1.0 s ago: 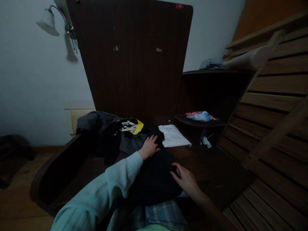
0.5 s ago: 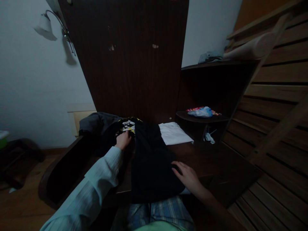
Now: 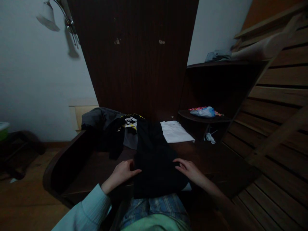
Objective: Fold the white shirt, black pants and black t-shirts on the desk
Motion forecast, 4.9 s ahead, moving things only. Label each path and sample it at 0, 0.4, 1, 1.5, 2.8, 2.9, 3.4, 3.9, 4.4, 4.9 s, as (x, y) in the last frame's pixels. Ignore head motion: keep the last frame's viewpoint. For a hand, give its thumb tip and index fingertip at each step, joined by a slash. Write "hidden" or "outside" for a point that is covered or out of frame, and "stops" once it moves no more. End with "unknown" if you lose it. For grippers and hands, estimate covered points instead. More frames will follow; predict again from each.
black pants with light grey stripe: (155, 164) (157, 161) (155, 160) (155, 158) (155, 158) (155, 158) (156, 158) (157, 156) stops
left hand: (140, 168)/(135, 168) (139, 165)/(138, 164) (133, 163)/(133, 156) (135, 185)/(131, 176) (146, 190)/(148, 176) (155, 190)/(158, 173) (164, 178)/(164, 161) (164, 178)/(161, 158) unknown
right hand: (176, 167)/(173, 164) (175, 157)/(175, 152) (177, 152)/(179, 154) (186, 173)/(185, 173) (186, 172)/(185, 162) (182, 164)/(181, 156) (152, 131)/(151, 130) (148, 128)/(148, 129) stops

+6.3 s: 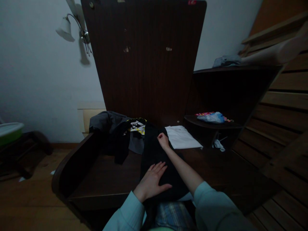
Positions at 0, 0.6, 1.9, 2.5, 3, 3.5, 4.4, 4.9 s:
black pants with light grey stripe: (163, 162) (162, 162) (163, 165) (157, 167) (153, 162) (139, 170) (162, 168) (166, 173)
right hand: (159, 138)/(158, 137) (150, 140)/(149, 134) (195, 195)/(185, 184) (186, 201)/(179, 200) (171, 191)/(170, 193) (170, 143)/(172, 142) (178, 131)/(176, 129) (192, 185)/(179, 182)

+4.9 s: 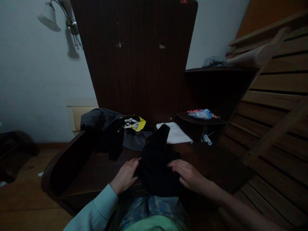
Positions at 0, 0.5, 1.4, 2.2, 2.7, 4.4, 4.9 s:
black pants with light grey stripe: (159, 166) (162, 171) (155, 161) (148, 154) stops
left hand: (134, 177)/(142, 161) (135, 173)/(142, 159) (131, 170)/(133, 171) (133, 142)/(131, 142) (133, 140)/(131, 138) unknown
right hand: (182, 175)/(171, 173) (187, 162)/(186, 160) (171, 143)/(172, 140) (159, 138)/(160, 139) (160, 137)/(159, 138) (161, 149)/(162, 145) (163, 147)/(165, 144)

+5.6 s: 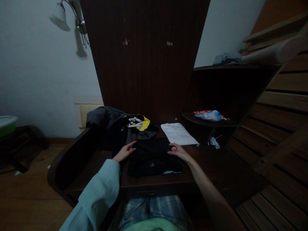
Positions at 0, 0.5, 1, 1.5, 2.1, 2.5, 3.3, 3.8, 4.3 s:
left hand: (137, 149)/(136, 142) (142, 169)/(144, 154) (141, 177)/(146, 175) (137, 178)/(142, 159) (131, 146)/(132, 147) (136, 144)/(136, 143) (134, 142)/(132, 141) stops
right hand: (167, 152)/(168, 147) (173, 163)/(172, 154) (177, 175)/(175, 177) (178, 177)/(168, 172) (170, 143)/(168, 144) (169, 140)/(166, 143) (168, 138)/(168, 145) (169, 143)/(168, 143) (170, 144)/(168, 143)

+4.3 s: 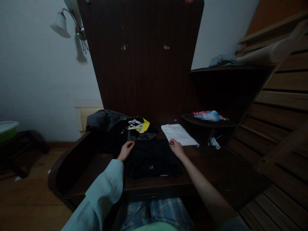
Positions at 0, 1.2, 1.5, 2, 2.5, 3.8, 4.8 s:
black pants with light grey stripe: (152, 158) (154, 162) (170, 159) (151, 160) (150, 157) (149, 150) (148, 151)
left hand: (134, 144)/(134, 144) (139, 149)/(141, 145) (134, 143)/(135, 141) (134, 143)/(134, 143) (135, 146)/(135, 141) (131, 164)/(130, 164) (130, 166)/(127, 163)
right hand: (170, 145)/(168, 145) (169, 158)/(168, 154) (171, 137)/(167, 138) (148, 146)/(148, 144) (162, 141)/(166, 136) (171, 160)/(171, 160) (167, 164)/(170, 159)

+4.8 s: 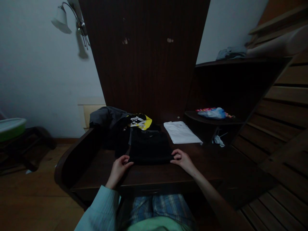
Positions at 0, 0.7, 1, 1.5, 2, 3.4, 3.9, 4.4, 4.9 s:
right hand: (170, 161)/(173, 156) (171, 161)/(169, 156) (173, 165)/(168, 156) (173, 164)/(170, 155) (176, 157)/(177, 151) (172, 162)/(169, 149) (172, 160)/(173, 149) (174, 156)/(173, 149) (175, 156)/(177, 151)

